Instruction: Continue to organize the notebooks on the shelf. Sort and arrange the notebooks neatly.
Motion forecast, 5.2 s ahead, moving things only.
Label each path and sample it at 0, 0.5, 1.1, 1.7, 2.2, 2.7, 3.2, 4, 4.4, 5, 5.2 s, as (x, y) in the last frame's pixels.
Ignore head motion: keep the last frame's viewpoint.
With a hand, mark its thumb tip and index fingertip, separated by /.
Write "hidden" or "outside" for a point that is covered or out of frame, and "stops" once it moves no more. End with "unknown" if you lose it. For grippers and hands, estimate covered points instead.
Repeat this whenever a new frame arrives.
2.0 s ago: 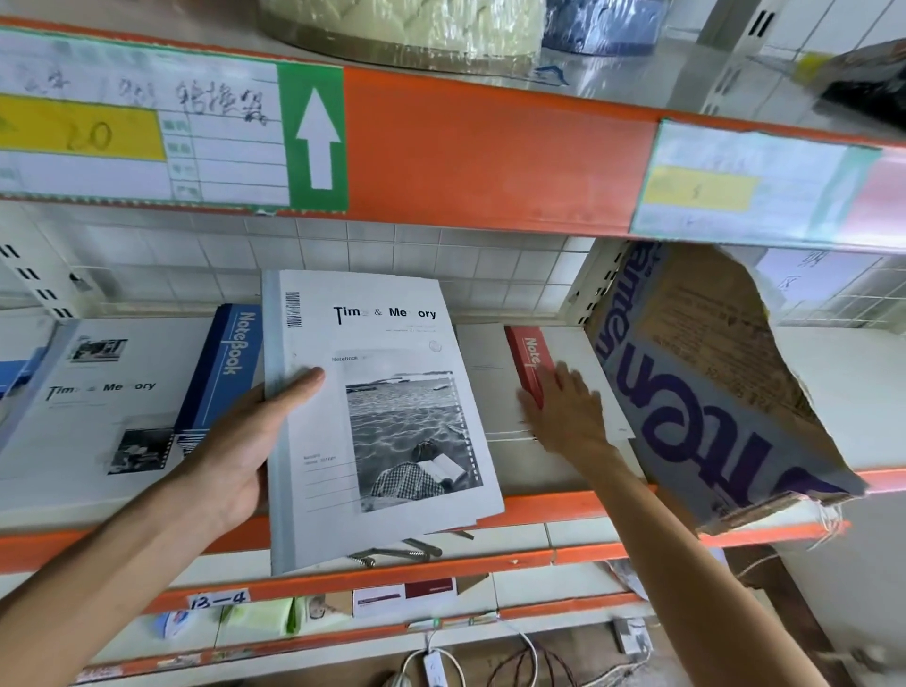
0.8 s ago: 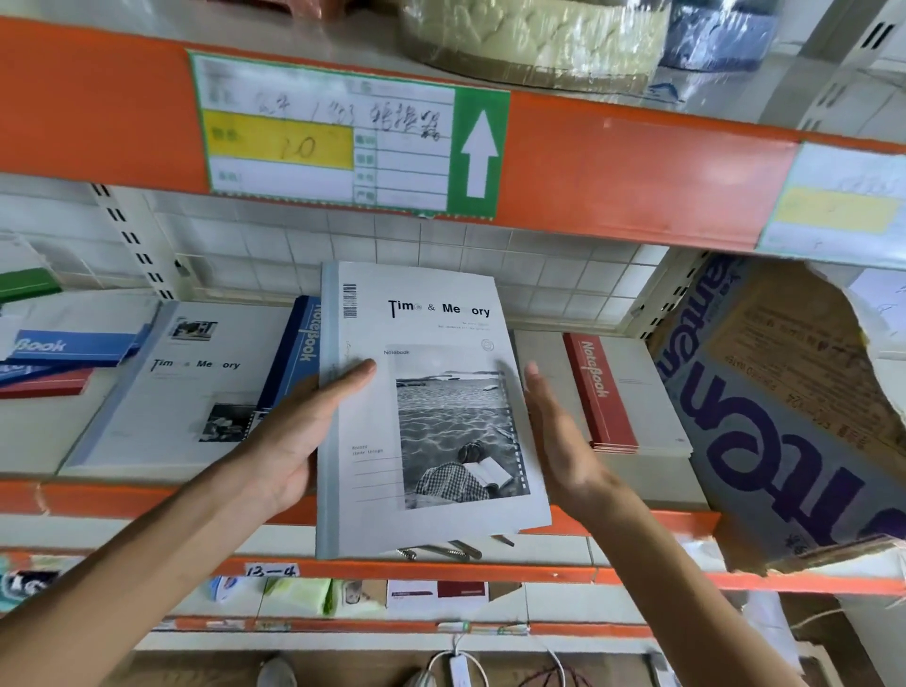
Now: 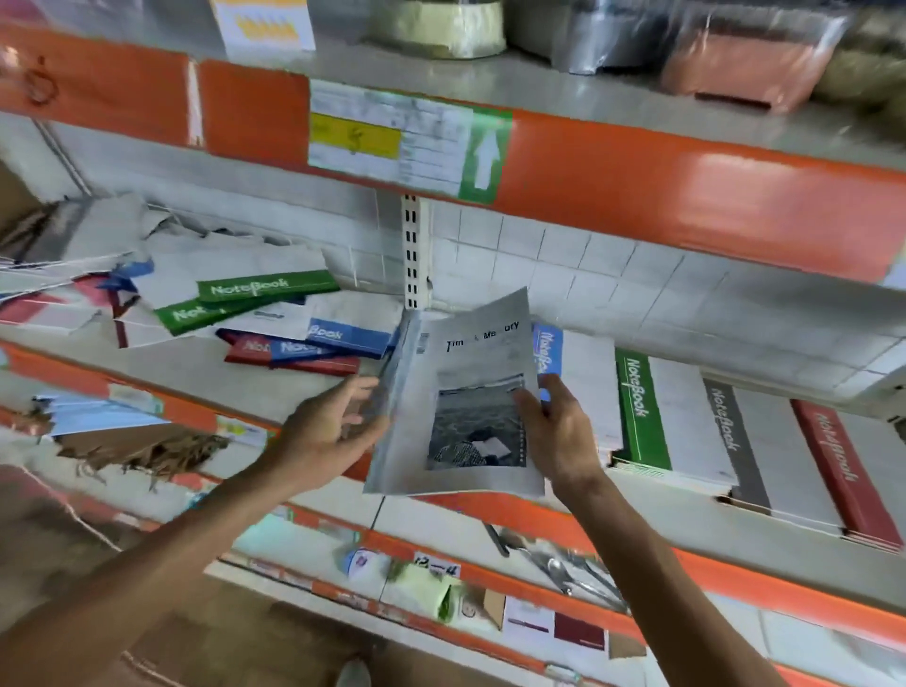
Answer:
Time & Memory notebooks: (457, 404) (444, 377) (438, 384) (443, 383) (447, 384) (452, 378) stops
bunch of green notebooks: (241, 276) (241, 276) (241, 276) (241, 276) (241, 276) (241, 276) (241, 276) (227, 269) (160, 289) (139, 293) (139, 294)
green and white notebook: hidden hidden hidden hidden hidden hidden hidden hidden (186, 243) (222, 270) (194, 277)
left hand: (392, 420)/(383, 386) (284, 427)/(300, 382) (295, 428)/(316, 382) (314, 440)/(339, 393) (321, 441)/(346, 394) (304, 432)/(325, 383) (181, 413)/(190, 366) (114, 353)/(139, 315) (115, 302)/(142, 319) (94, 295)/(109, 302) (101, 297)/(105, 301)
right hand: (519, 389)/(523, 389) (474, 378)/(488, 359) (428, 460)/(433, 421) (439, 456)/(446, 415) (443, 452)/(449, 415) (410, 441)/(426, 397) (297, 397)/(304, 360) (221, 300)/(226, 281) (152, 335)/(159, 307) (268, 307)/(270, 284) (236, 331)/(247, 298)

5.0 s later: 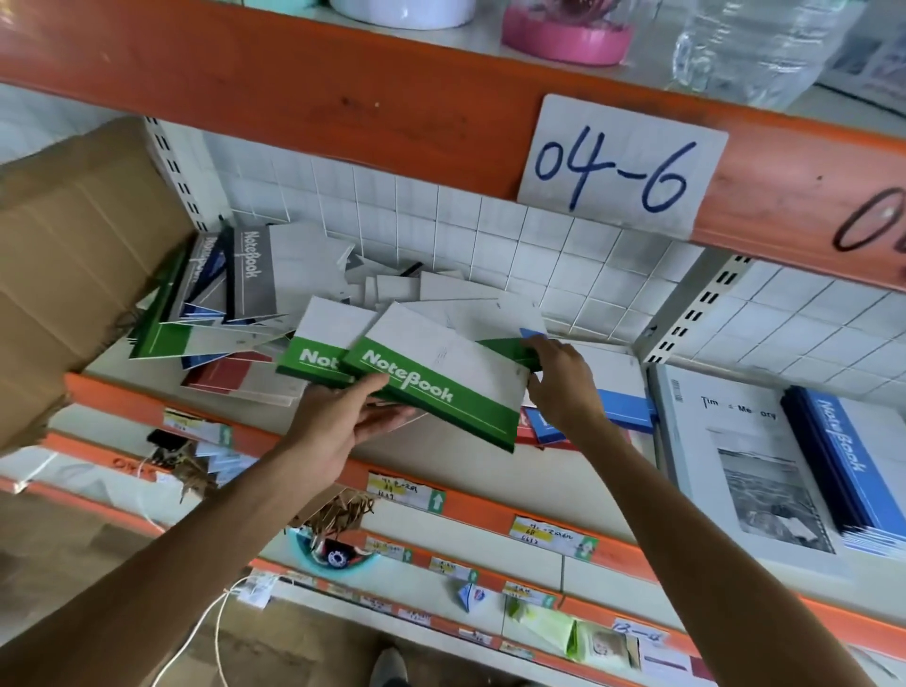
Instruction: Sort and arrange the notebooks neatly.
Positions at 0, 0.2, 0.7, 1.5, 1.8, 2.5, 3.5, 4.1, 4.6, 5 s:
bunch of green notebooks: (418, 368) (416, 369) (395, 365) (284, 377) (272, 389) (324, 385) (291, 398) (227, 361) (165, 363) (163, 365)
green and white notebook: (488, 333) (478, 348) hidden hidden hidden hidden hidden hidden hidden hidden
bunch of blue notebooks: (446, 290) (446, 290) (446, 290) (422, 305) (399, 299) (362, 271) (250, 338) (247, 380) (204, 407) (178, 414)
left hand: (386, 378)/(389, 383) (387, 379)/(389, 383) (376, 361)/(368, 367) (291, 371)/(276, 371) (277, 389)/(264, 387) (331, 389)/(327, 381) (299, 343)/(319, 367) (332, 381)/(326, 387) (271, 403)/(284, 400) (271, 413)/(284, 409)
right hand: (531, 373)/(525, 344) (511, 408)/(518, 366) (519, 390)/(509, 359) (471, 363)/(486, 318) (462, 348)/(464, 309) (452, 315)/(454, 295) (311, 383)/(349, 354) (374, 393)/(398, 364) (393, 399)/(406, 356) (407, 341)/(406, 326)

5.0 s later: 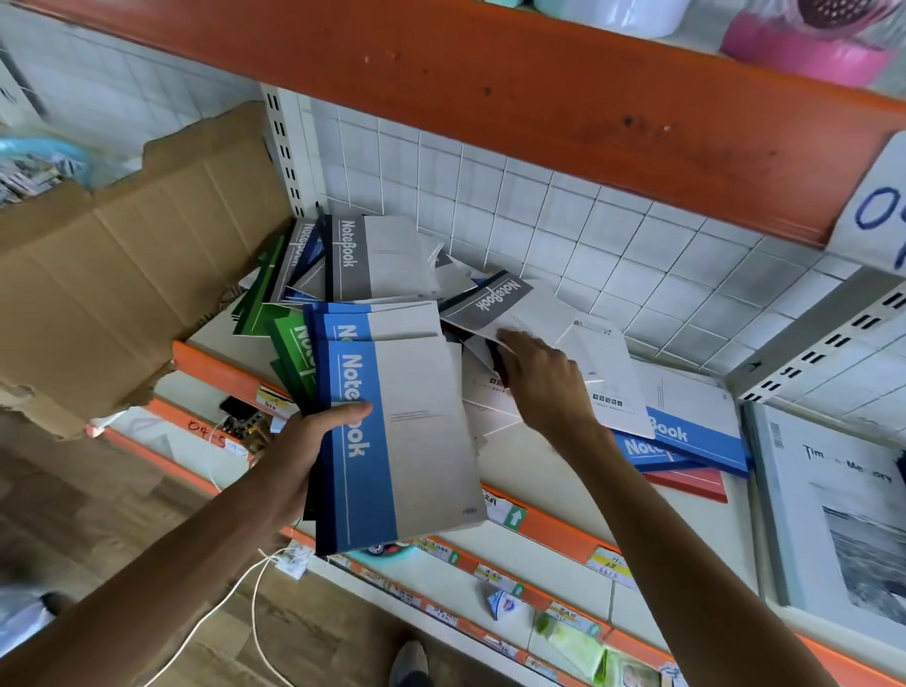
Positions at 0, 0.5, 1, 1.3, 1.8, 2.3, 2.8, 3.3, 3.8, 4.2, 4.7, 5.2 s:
bunch of green notebooks: (294, 354) (328, 355) (366, 363) (423, 361) (656, 325) (664, 360) hidden hidden hidden hidden hidden hidden
bunch of blue notebooks: (394, 432) (417, 458) (421, 368) (483, 336) (651, 364) (604, 415) (634, 441) (835, 584) outside outside outside outside
gray and white notebook: (510, 319) (465, 359) (478, 441) (529, 469) (688, 453) (679, 448) (737, 485) outside outside outside outside outside
left hand: (376, 409)/(382, 406) (401, 401)/(409, 408) (447, 424)/(436, 407) (508, 466)/(493, 422) (646, 467)/(647, 413) (645, 468)/(658, 420) (685, 424)/(685, 423) (901, 575)/outside outside outside outside outside
right hand: (503, 350)/(500, 334) (507, 433)/(489, 389) (515, 456)/(531, 406) (554, 452)/(575, 433) (700, 456)/(746, 424) (689, 468)/(705, 460) (801, 492)/(823, 534) outside outside outside outside outside

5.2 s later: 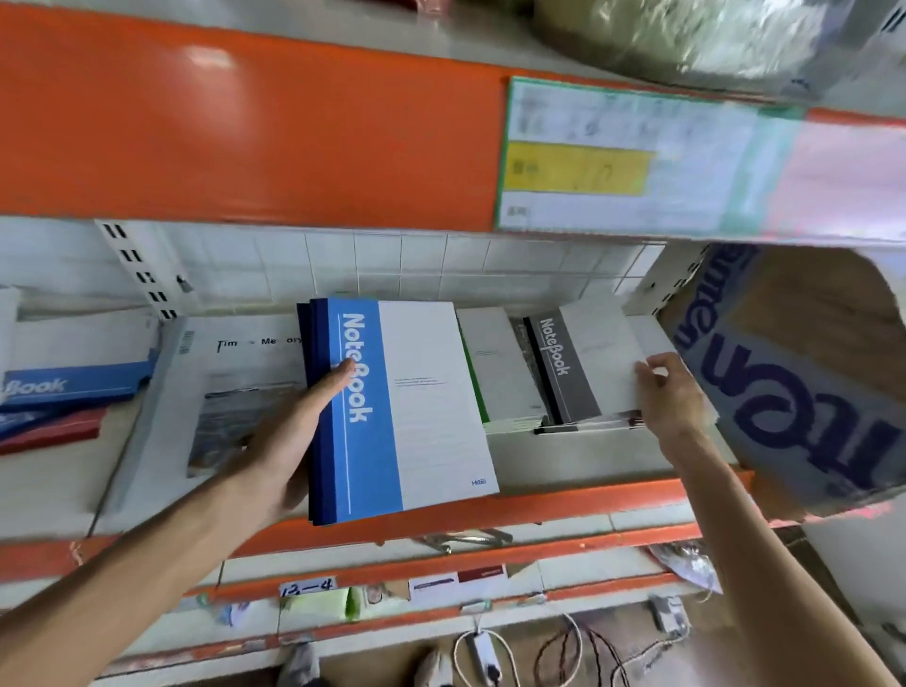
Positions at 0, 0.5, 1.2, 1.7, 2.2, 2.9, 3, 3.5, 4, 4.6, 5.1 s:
bunch of blue notebooks: (399, 408) (407, 412) (430, 409) (341, 467) (213, 447) (179, 452) (183, 449) (223, 445) (190, 463) (141, 461) (156, 461)
gray and white notebook: (587, 361) (578, 370) (570, 370) stops
blue and white notebook: hidden hidden (458, 405) (430, 447) (375, 350) (353, 362) (353, 363) (283, 349) (283, 349) hidden hidden
blue and white notebook: hidden hidden hidden hidden (219, 445) (178, 449) (182, 448) (218, 443) (304, 401) (368, 355) (371, 362)
blue and white notebook: hidden hidden hidden hidden hidden hidden hidden hidden (205, 465) (153, 457) (167, 457)
left hand: (352, 362)/(365, 367) (341, 364)/(338, 371) (389, 348)/(389, 374) (347, 411)/(354, 427) (161, 419)/(191, 429) (118, 424)/(159, 432) (121, 422)/(167, 426) (193, 411)/(200, 410) (169, 424)/(195, 422) (73, 432)/(116, 439) (87, 431)/(129, 442)
right hand: (647, 360)/(645, 365) (622, 371)/(624, 383) (589, 366)/(594, 369) (455, 431)/(464, 445) (415, 336)/(436, 353) (400, 348)/(432, 355) (399, 352)/(436, 350) (277, 412)/(311, 418) (355, 386)/(372, 388) (403, 342)/(421, 344) (408, 350)/(424, 357)

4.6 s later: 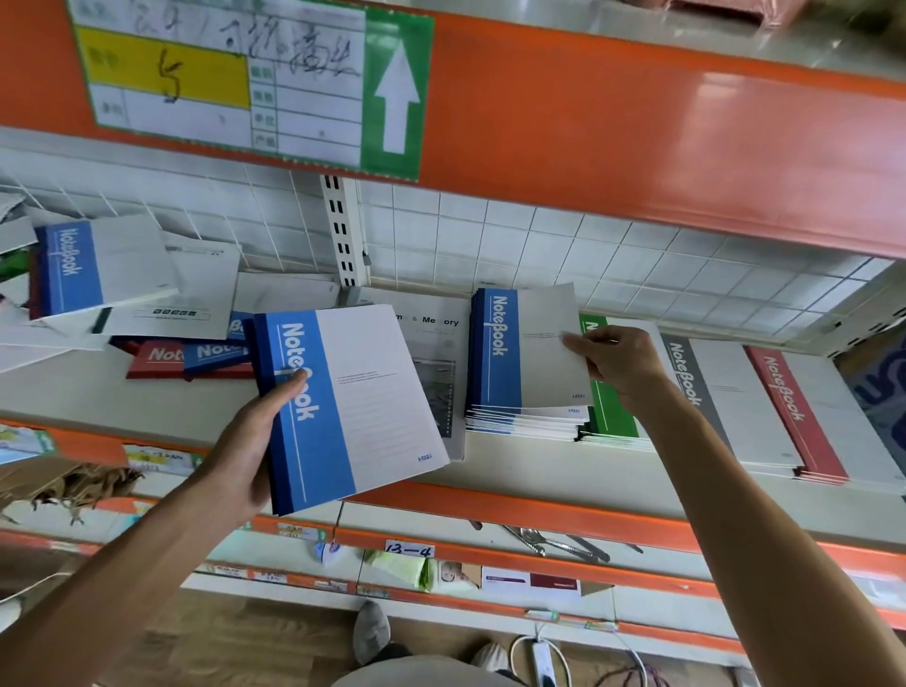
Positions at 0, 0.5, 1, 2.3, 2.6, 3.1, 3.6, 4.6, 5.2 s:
bunch of blue notebooks: (350, 407) (362, 409) (408, 413) (377, 406) (362, 406) (369, 405) (383, 403) (406, 413) (371, 395)
blue and white notebook: (358, 405) (371, 408) (417, 411) (531, 347) (532, 350) (529, 353) (530, 354) (527, 337) hidden
blue and white notebook: hidden hidden hidden (385, 405) (370, 404) (378, 404) (391, 401) (438, 414) (521, 345)
left hand: (313, 372)/(329, 384) (324, 374)/(342, 389) (384, 386)/(389, 382) (336, 371)/(347, 378) (319, 371)/(331, 381) (324, 367)/(338, 380) (339, 362)/(352, 373) (383, 380)/(393, 379) (334, 370)/(338, 373)
right hand: (561, 342)/(578, 346) (563, 350)/(578, 359) (470, 395)/(482, 402) (571, 342)/(577, 341) (571, 344)/(582, 343) (570, 346)/(581, 353) (569, 352)/(576, 351) (488, 396)/(487, 399) (562, 342)/(567, 337)

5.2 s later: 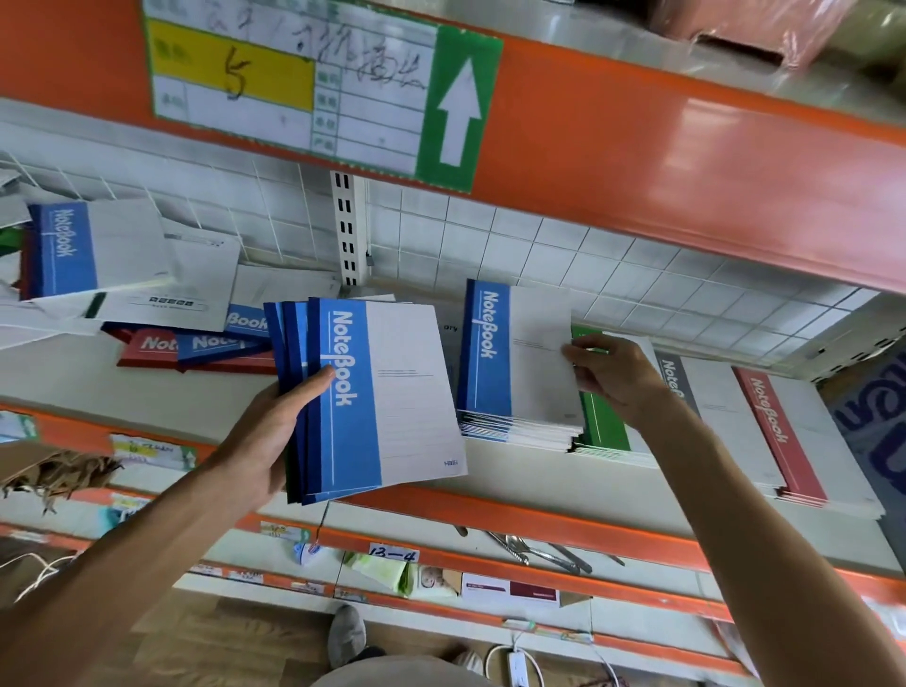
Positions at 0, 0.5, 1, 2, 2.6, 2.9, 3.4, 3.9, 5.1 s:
bunch of blue notebooks: (372, 397) (360, 392) (363, 393) (398, 400) (362, 388) (357, 390) (367, 390) (387, 386) (357, 382)
blue and white notebook: (385, 394) (374, 386) (377, 388) (426, 398) (536, 358) (533, 361) (529, 362) (529, 362) hidden
blue and white notebook: hidden hidden hidden hidden (372, 388) (367, 390) (377, 390) (395, 386) (528, 357)
left hand: (338, 369)/(340, 372) (322, 361)/(330, 362) (324, 362)/(331, 365) (366, 357)/(375, 366) (322, 346)/(335, 359) (314, 347)/(326, 363) (326, 348)/(339, 363) (347, 341)/(362, 354) (327, 349)/(330, 350)
right hand: (562, 354)/(566, 349) (565, 360)/(571, 359) (569, 356)/(573, 355) (486, 399)/(483, 405) (585, 368)/(583, 366) (582, 372)/(584, 368) (554, 382)/(574, 365) (540, 431)/(569, 362) (564, 355)/(572, 366)

